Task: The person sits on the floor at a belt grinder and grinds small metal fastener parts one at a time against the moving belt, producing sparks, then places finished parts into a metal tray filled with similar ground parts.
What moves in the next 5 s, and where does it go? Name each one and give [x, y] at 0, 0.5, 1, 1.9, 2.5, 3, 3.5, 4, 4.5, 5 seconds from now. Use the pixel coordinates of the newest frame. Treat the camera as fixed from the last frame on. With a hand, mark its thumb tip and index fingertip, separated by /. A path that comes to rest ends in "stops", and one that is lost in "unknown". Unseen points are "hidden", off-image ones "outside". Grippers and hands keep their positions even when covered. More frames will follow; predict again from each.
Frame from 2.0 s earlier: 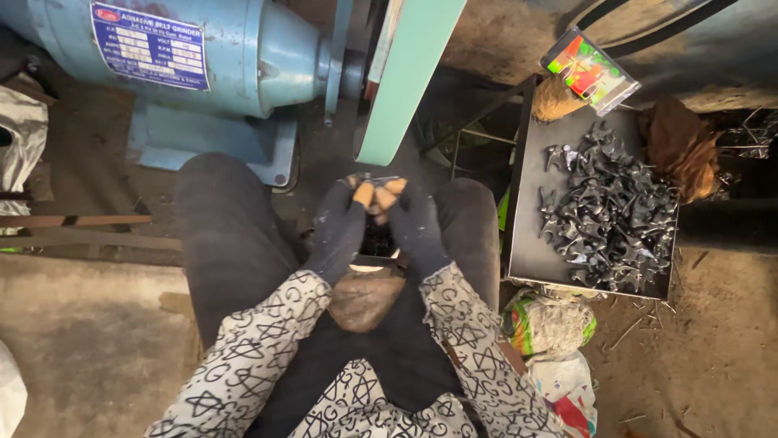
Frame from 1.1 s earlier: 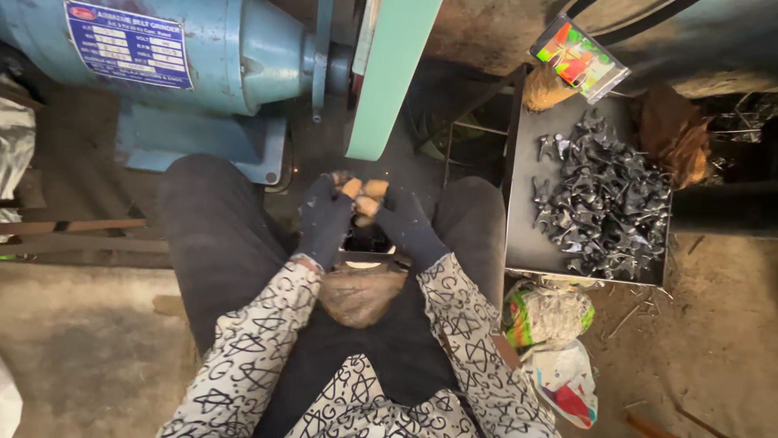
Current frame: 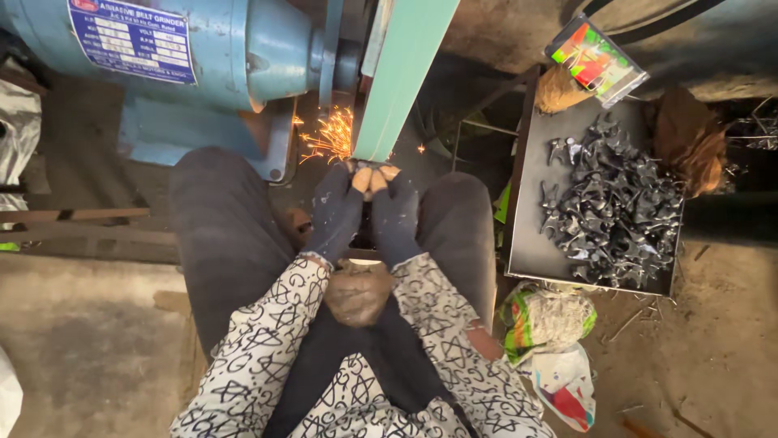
small dark metal fastener part: [371, 165] [366, 185] [368, 173] [363, 171] hidden hidden hidden hidden hidden hidden
small dark metal fastener part: hidden hidden hidden hidden hidden [460, 156] [375, 183] [379, 163] [360, 161] [357, 167]
left hand: [364, 170]/[365, 167] [370, 197]/[360, 195] [353, 176]/[367, 175] [352, 171]/[367, 176] [393, 212]/[384, 188] [402, 199]/[400, 188] [366, 185]/[378, 183] [390, 171]/[389, 176] [347, 163]/[350, 160] [348, 168]/[361, 165]
right hand: [376, 176]/[376, 171] [364, 211]/[358, 178] [361, 191]/[353, 166] [362, 185]/[361, 169] [487, 158]/[496, 144] [483, 163]/[472, 158] [374, 190]/[367, 193] [398, 146]/[398, 135] [357, 173]/[356, 168] [363, 184]/[369, 176]

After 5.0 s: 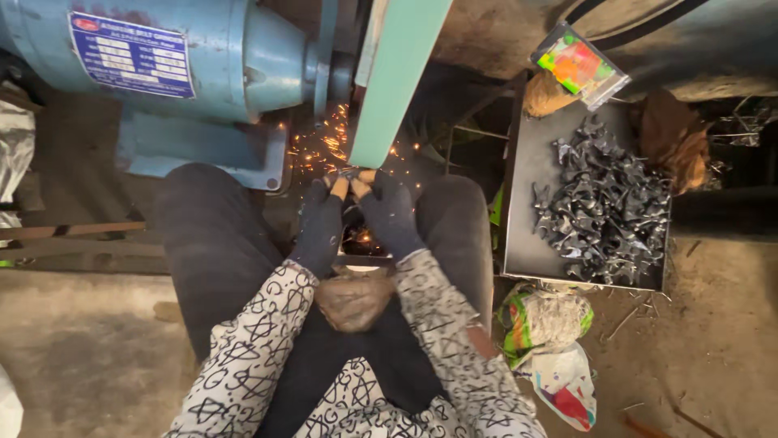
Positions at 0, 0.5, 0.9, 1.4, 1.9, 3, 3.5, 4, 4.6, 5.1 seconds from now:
small dark metal fastener part: [351, 174] [369, 200] [362, 200] [376, 171] [360, 171] [362, 178] [359, 199] [361, 176] hidden hidden
left hand: [343, 175]/[356, 172] [354, 199]/[355, 181] [358, 201]/[358, 184] [378, 177]/[383, 182] [357, 176]/[361, 176] [344, 177]/[362, 172] [348, 195]/[369, 201] [350, 179]/[370, 180] [387, 215]/[375, 197] [397, 208]/[396, 205]
right hand: [358, 191]/[363, 183] [376, 223]/[373, 191] [369, 213]/[364, 206] [381, 184]/[370, 184] [360, 185]/[346, 178] [357, 191]/[347, 173] [352, 214]/[348, 182] [360, 191]/[354, 176] [478, 180]/[491, 167] [475, 174]/[478, 169]

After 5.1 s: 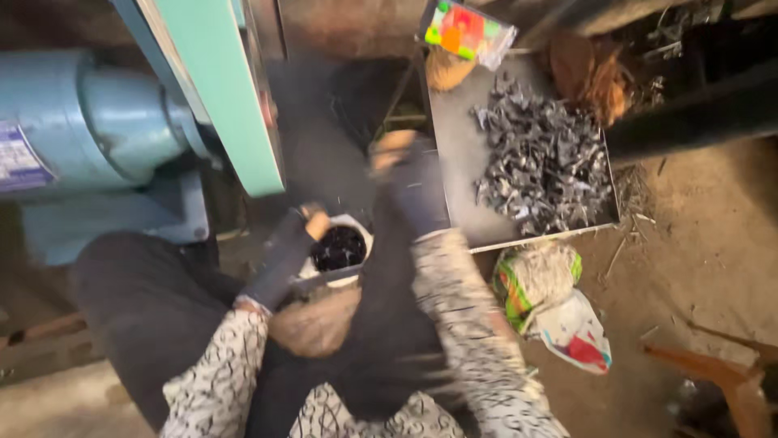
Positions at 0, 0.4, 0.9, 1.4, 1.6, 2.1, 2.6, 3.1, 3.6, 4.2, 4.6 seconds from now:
small dark metal fastener part: [382, 162] [281, 196] [288, 191] [272, 210] [270, 208] [257, 197] [280, 222] [291, 190] [273, 196] [272, 215] [278, 202]
left hand: [320, 221]/[323, 217] [273, 209]/[281, 205] [293, 197]/[299, 200] [254, 219]/[264, 209] [254, 214]/[263, 205] [243, 198]/[248, 197] [265, 210]/[270, 211] [291, 196]/[302, 202] [270, 202]/[276, 198] [270, 222]/[268, 218] [259, 206]/[279, 196]
right hand: [391, 164]/[394, 157] [294, 208]/[288, 211] [294, 178]/[291, 163] [280, 219]/[275, 216] [275, 213]/[272, 209] [259, 207]/[259, 201] [283, 226]/[283, 215] [302, 201]/[296, 199] [279, 206]/[272, 204] [276, 231]/[268, 209] [274, 214]/[261, 200]

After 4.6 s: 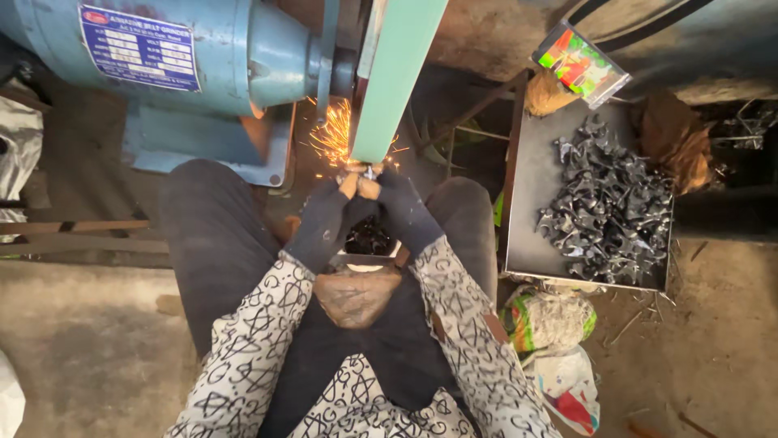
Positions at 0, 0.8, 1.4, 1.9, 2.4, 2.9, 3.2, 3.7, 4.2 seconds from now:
small dark metal fastener part: hidden hidden hidden hidden hidden hidden [498, 155] [354, 208] [374, 175]
left hand: [352, 173]/[369, 169] [351, 170]/[378, 178] [355, 174]/[353, 170] [401, 230]/[394, 216] [406, 235]/[396, 223] [397, 239]/[387, 223] [402, 210]/[405, 203] [345, 188]/[359, 193] [370, 175]/[379, 178]
right hand: [362, 184]/[351, 168] [359, 183]/[353, 173] [365, 180]/[361, 173] [588, 119]/[614, 114] [584, 122]/[599, 122] [604, 159]/[617, 161] [498, 161]/[506, 153] [354, 220]/[360, 191] [374, 182]/[365, 182]

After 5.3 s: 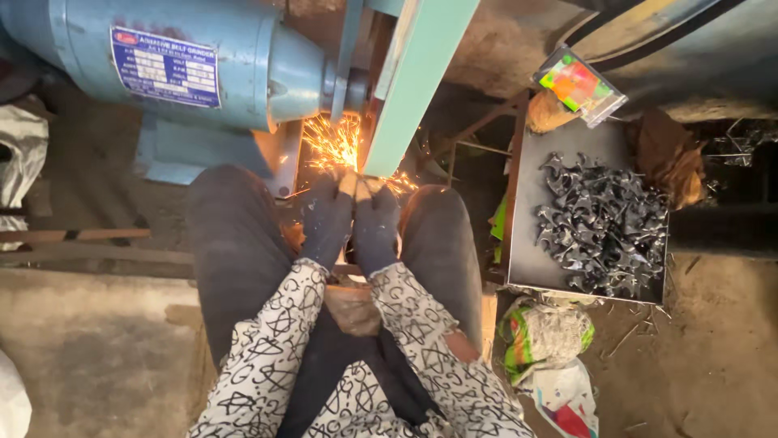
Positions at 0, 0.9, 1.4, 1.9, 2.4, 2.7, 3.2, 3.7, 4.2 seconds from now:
small dark metal fastener part: [359, 176] [391, 183] [371, 182] [355, 183] [375, 192] [370, 197] [373, 188] [375, 194] hidden
left hand: [348, 177]/[346, 175] [391, 186]/[394, 194] [371, 188]/[373, 187] [348, 189]/[351, 185] [361, 188]/[376, 187] [368, 202]/[368, 205] [377, 178]/[397, 187] [362, 191]/[369, 193] [395, 223]/[386, 207]
right hand: [358, 187]/[355, 181] [392, 197]/[384, 191] [375, 195]/[363, 187] [359, 191]/[358, 184] [368, 203]/[359, 183] [361, 227]/[362, 193] [369, 204]/[362, 190] [372, 206]/[368, 188] [498, 167]/[513, 155]

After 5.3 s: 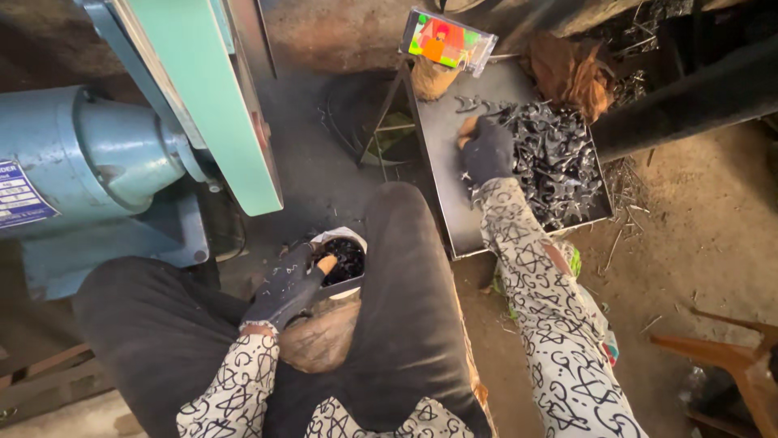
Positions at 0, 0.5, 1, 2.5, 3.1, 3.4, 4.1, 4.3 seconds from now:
small dark metal fastener part: hidden [455, 129] [394, 130] [286, 221] [264, 218] [292, 241] [273, 212] [278, 212]
left hand: [331, 261]/[320, 254] [332, 266]/[320, 247] [325, 237]/[328, 231] [270, 227]/[270, 215] [255, 225]/[265, 223] [281, 232]/[278, 225] [273, 217]/[275, 215] [278, 219]/[279, 217]
right hand: [462, 136]/[464, 128] [455, 134]/[466, 112] [399, 139]/[396, 122] [288, 223]/[286, 218] [272, 225]/[273, 219] [294, 239]/[291, 234] [276, 230]/[265, 228] [282, 223]/[270, 219]

